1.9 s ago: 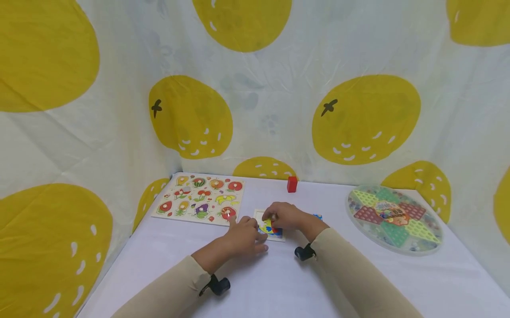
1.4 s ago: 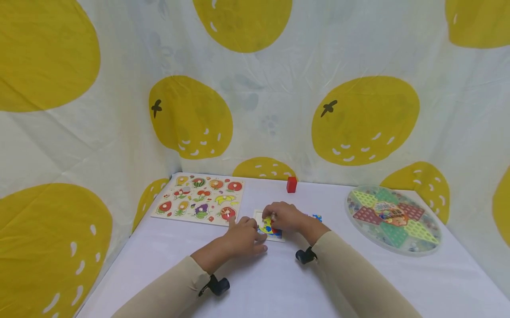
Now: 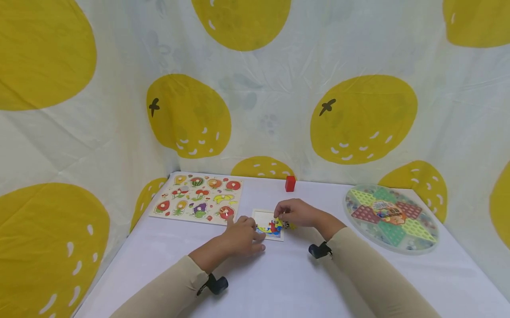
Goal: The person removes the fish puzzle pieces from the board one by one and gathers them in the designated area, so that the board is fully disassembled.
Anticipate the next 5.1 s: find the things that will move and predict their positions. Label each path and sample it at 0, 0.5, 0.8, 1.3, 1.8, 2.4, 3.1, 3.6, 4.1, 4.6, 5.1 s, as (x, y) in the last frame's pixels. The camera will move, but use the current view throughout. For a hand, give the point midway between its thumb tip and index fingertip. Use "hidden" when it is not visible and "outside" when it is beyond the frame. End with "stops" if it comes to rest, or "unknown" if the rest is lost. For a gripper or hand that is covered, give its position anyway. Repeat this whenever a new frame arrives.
yellow jigsaw piece with blue spots: (280, 223) (287, 223) (291, 225) (299, 227) (303, 227) stops
left hand: (270, 245) (270, 245) (270, 245) (271, 245) (270, 245) (270, 245) (271, 245) (271, 245) (269, 244) (281, 248) (283, 248)
right hand: (282, 220) (289, 219) (294, 219) (302, 222) (305, 222) (305, 221) (288, 220) (277, 226) stops

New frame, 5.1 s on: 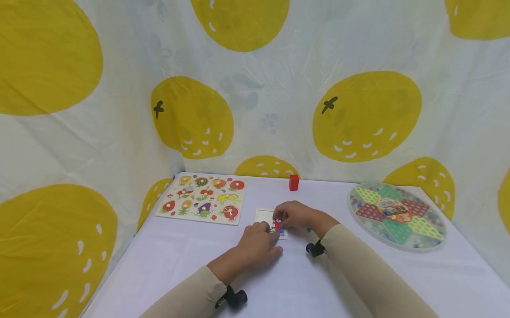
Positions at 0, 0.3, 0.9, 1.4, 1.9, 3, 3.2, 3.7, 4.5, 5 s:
mostly red jigsaw piece: (278, 225) (278, 225) (278, 224) (283, 222) (294, 220) (323, 228) (323, 228) (323, 229) hidden hidden
left hand: (287, 247) (286, 246) (285, 245) (285, 247) (284, 245) (283, 245) (282, 244) (271, 240) (263, 240) (264, 240)
right hand: (282, 226) (282, 225) (282, 223) (285, 218) (297, 217) (326, 227) (326, 226) (314, 225) (269, 229) (267, 230)

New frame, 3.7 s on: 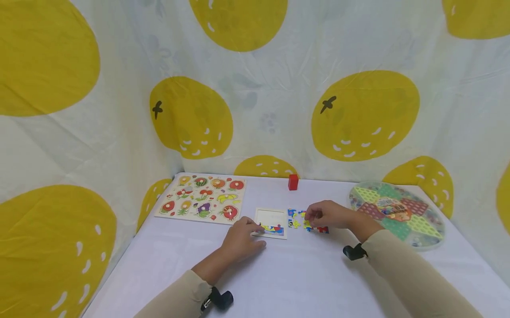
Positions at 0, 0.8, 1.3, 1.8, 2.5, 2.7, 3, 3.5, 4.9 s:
right hand: (313, 225) (268, 228) (266, 230) (266, 230) (267, 230) (267, 230) (267, 230) (268, 229) (276, 220)

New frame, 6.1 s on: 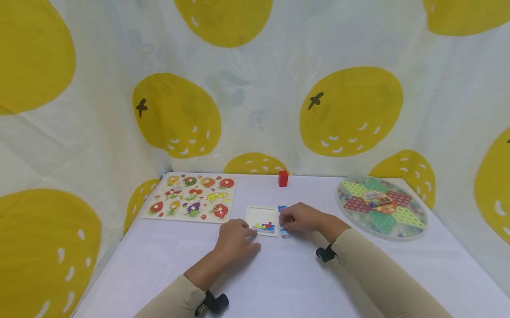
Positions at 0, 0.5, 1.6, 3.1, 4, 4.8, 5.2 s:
yellow and blue edge jigsaw piece: (261, 227) (261, 227) (263, 226) (264, 225) (282, 226) (299, 232) (300, 235)
left hand: (264, 241) (267, 245) (266, 245) (266, 244) (273, 247) (276, 249) (276, 249)
right hand: (287, 229) (276, 225) (265, 230) (265, 225) (284, 222) (300, 232) (299, 227)

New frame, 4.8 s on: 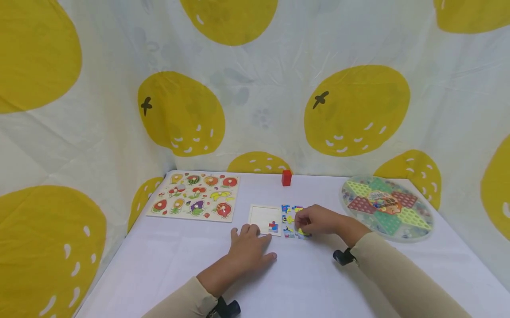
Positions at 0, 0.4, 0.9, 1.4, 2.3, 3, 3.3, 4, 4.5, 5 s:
blue and red corner jigsaw piece: (273, 227) (273, 227) (273, 227) (273, 228) (273, 228) (274, 227) (275, 226) (292, 227) (310, 227) (320, 234)
right hand: (304, 232) (302, 227) (283, 225) (274, 230) (276, 231) (276, 225) (277, 224) (296, 224) (315, 227) (323, 233)

